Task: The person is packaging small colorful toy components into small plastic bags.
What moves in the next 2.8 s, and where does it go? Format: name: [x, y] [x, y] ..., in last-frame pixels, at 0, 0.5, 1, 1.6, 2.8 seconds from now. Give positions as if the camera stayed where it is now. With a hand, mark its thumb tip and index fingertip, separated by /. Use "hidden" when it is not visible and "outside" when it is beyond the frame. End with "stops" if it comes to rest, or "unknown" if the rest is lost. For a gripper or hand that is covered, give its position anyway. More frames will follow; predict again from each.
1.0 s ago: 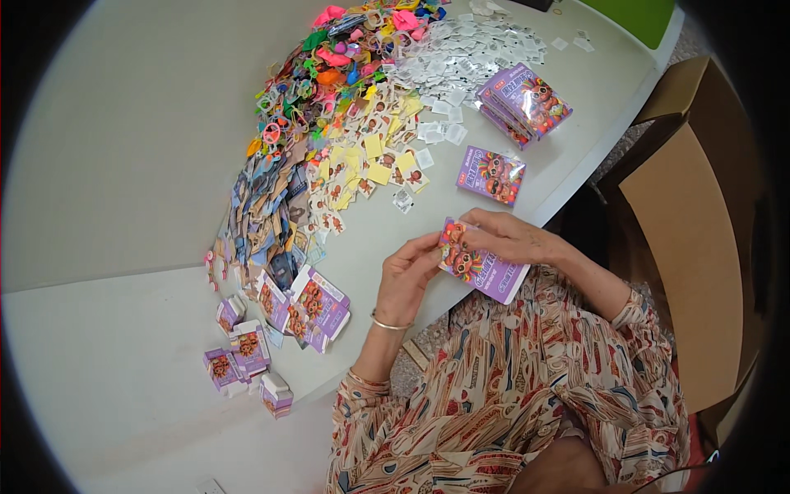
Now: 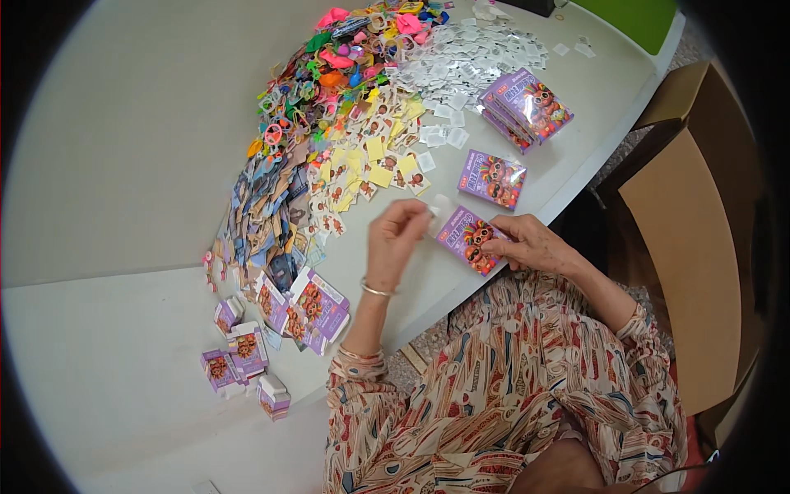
yellow-backed cartoon sticker: [418, 182] [415, 182] [425, 197] [428, 206] [473, 235]
left hand: [422, 214]/[424, 211] [414, 184]/[405, 174] [411, 194]/[411, 191] [412, 204]/[418, 202] [395, 202]/[391, 192]
right hand: [484, 247]/[501, 250] [500, 241]/[499, 251] [496, 238]/[492, 246] [495, 240]/[491, 246] [484, 232]/[475, 233]

